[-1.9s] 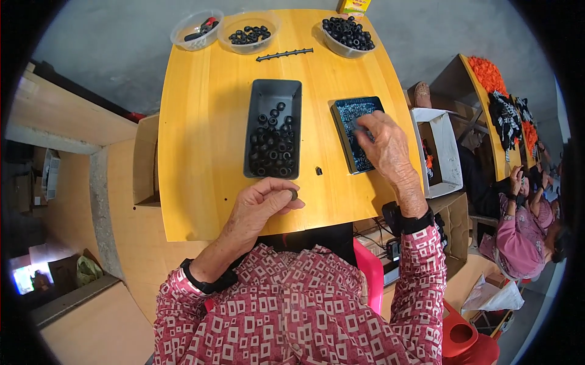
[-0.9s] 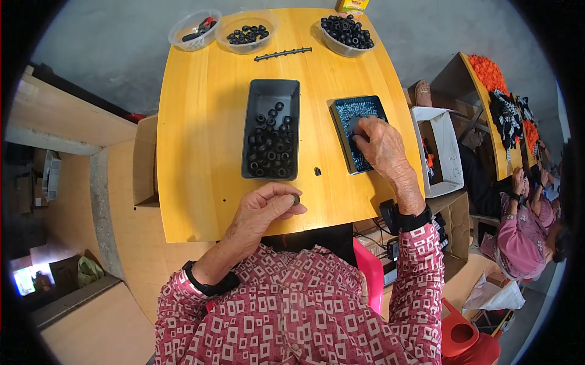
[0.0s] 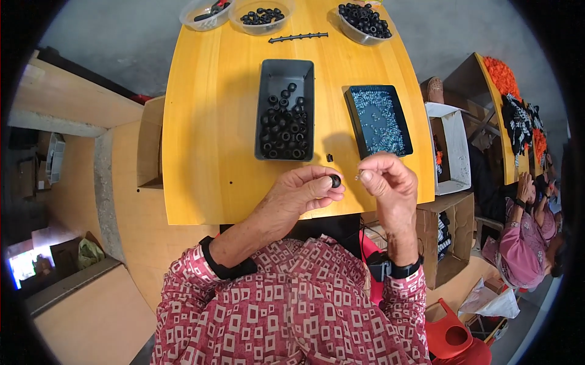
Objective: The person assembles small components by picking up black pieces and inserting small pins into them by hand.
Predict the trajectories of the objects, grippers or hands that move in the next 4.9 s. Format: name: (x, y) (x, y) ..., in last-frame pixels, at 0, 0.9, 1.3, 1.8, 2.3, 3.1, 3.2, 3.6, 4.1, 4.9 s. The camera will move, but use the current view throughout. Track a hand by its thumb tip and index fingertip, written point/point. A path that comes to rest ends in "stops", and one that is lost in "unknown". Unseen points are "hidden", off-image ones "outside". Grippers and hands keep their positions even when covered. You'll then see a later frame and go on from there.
round black plastic bead housing: (335, 181) (337, 189) (336, 190) (318, 195) (315, 191) (324, 190) (327, 190) (326, 190) (331, 190) (331, 192)
tiny metal spring: (356, 177) (342, 186) (342, 188) (320, 196) (318, 191) (328, 190) (329, 190) (329, 190) (334, 191) (334, 192)
small black plastic plunger pin: (330, 158) (330, 158) (330, 158) (330, 158) (331, 169) (333, 191) (335, 192) (337, 189) (344, 189) (340, 193)
left hand: (326, 178)/(335, 176) (330, 192)/(337, 183) (329, 192)/(337, 183) (315, 200)/(322, 190) (310, 193)/(316, 185) (318, 195)/(325, 184) (318, 194)/(325, 183) (318, 194)/(326, 181) (323, 192)/(333, 182) (324, 194)/(333, 186)
right hand: (361, 174)/(361, 168) (346, 192)/(349, 186) (345, 198)/(349, 190) (343, 192)/(346, 181) (335, 163)/(337, 156) (335, 199)/(337, 188) (335, 199)/(336, 188) (335, 197)/(338, 185) (345, 195)/(348, 184) (343, 199)/(344, 187)

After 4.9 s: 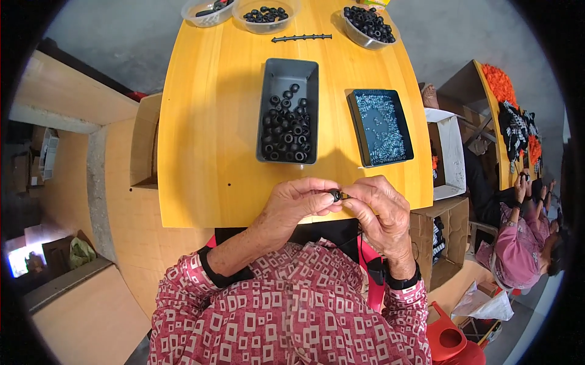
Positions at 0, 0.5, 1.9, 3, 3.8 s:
round black plastic bead housing: (335, 194) (333, 195) (346, 201) (340, 194) hidden
left hand: (328, 196)/(336, 188) (328, 198)/(335, 191) (337, 189)/(342, 195) (329, 181)/(336, 184) (327, 186)/(330, 186)
right hand: (348, 201)/(349, 189) (343, 204)/(343, 189) (339, 206)/(351, 186) (337, 196)/(348, 177) (327, 195)/(335, 171)

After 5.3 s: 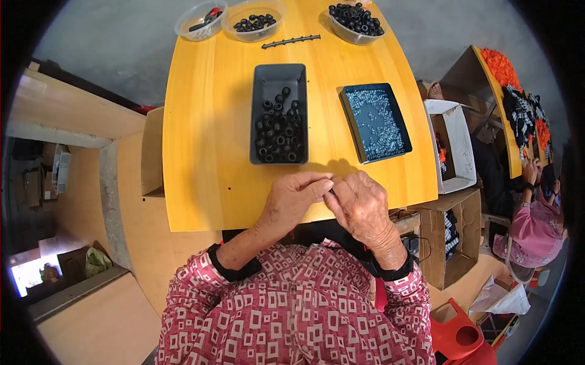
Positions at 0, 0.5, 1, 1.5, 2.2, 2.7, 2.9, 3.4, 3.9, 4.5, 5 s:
round black plastic bead housing: (331, 189) (321, 190) (327, 190) (329, 195) (335, 200) stops
small black plastic plunger pin: hidden hidden hidden hidden (339, 197) (350, 193) (350, 192) (344, 195) (348, 193) (350, 191) (342, 192)
left hand: (326, 184)/(330, 179) (322, 197)/(326, 184) (322, 183)/(327, 182) (326, 185)/(330, 190) (330, 202)/(335, 195) (335, 201)/(342, 193) (335, 200)/(342, 191) stops
right hand: (331, 194)/(336, 183) (327, 199)/(336, 195) (326, 197)/(331, 181) (328, 201)/(333, 182) (339, 205)/(340, 191) (350, 200)/(350, 189) (349, 199)/(349, 188) (347, 200)/(347, 189) (351, 198)/(353, 192) (351, 195)/(352, 188) (345, 198)/(346, 189)

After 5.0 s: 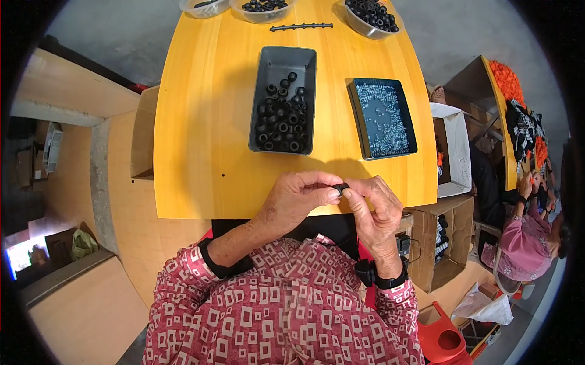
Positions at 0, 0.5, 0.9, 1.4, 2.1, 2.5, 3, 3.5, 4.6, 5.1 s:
round black plastic bead housing: (338, 190) (342, 193) (343, 189) (341, 191) (345, 198) (345, 201) (333, 189) (338, 182) (372, 194) (372, 189)
left hand: (333, 193)/(339, 184) (336, 196)/(342, 188) (339, 195)/(346, 185) (336, 196)/(343, 186) (340, 200)/(346, 193) (340, 200)/(345, 194) (327, 195)/(332, 182) (336, 183)/(342, 176) (359, 185)/(363, 184) (365, 188)/(370, 185)
right hand: (347, 192)/(349, 183) (348, 196)/(351, 185) (357, 191)/(359, 186) (348, 196)/(351, 184) (345, 206)/(354, 187) (346, 210)/(357, 192) (341, 198)/(344, 187) (339, 193)/(347, 173) (372, 194)/(390, 185) (370, 193)/(386, 180)

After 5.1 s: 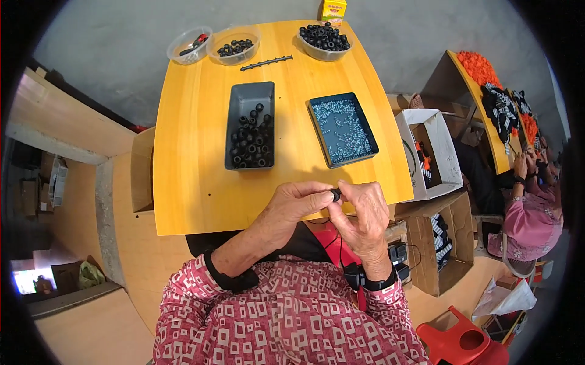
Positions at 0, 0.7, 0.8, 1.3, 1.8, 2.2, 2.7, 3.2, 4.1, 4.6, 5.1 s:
round black plastic bead housing: (335, 194) (323, 201) (326, 201) (332, 205) (332, 206) (332, 211) (332, 209) (331, 215) (323, 214) (318, 221) (322, 220)
left hand: (328, 195)/(336, 193) (319, 201)/(327, 193) (321, 202)/(330, 196) (325, 208)/(332, 198) (328, 212)/(335, 202) (326, 214)/(331, 203) (326, 211)/(334, 205) (323, 216)/(333, 210) (317, 217)/(325, 209) (314, 229)/(319, 222) (317, 225)/(324, 223)
right hand: (335, 199)/(343, 183) (330, 213)/(331, 202) (331, 207)/(333, 200) (341, 209)/(344, 201) (339, 213)/(341, 202) (333, 222)/(341, 203) (333, 216)/(341, 204) (330, 220)/(336, 211) (319, 222)/(327, 202) (319, 229)/(326, 213) (321, 225)/(330, 213)

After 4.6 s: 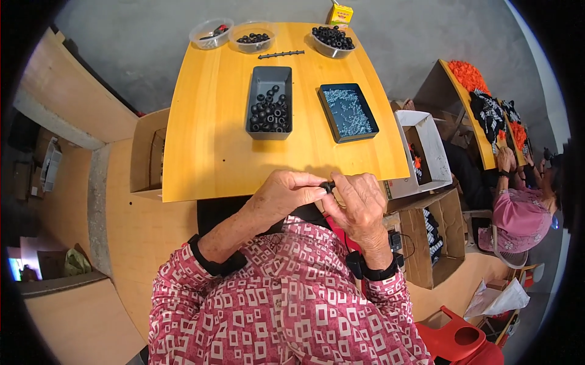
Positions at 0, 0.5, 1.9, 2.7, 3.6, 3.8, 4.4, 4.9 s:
round black plastic bead housing: (326, 187) (329, 187) (330, 183) (330, 185) (331, 190) (329, 193) (304, 191) (328, 171)
left hand: (323, 194)/(326, 191) (326, 190)/(330, 191) (326, 183)/(332, 183) (324, 181)/(332, 187) (322, 183)/(329, 188) (317, 164)/(330, 170) (302, 147)/(341, 160) (293, 141)/(322, 140)
right hand: (327, 195)/(335, 177) (329, 191)/(338, 177) (325, 192)/(332, 175) (325, 193)/(330, 172) (325, 193)/(334, 177) (323, 194)/(331, 177) (298, 193)/(302, 175) (318, 174)/(326, 156)

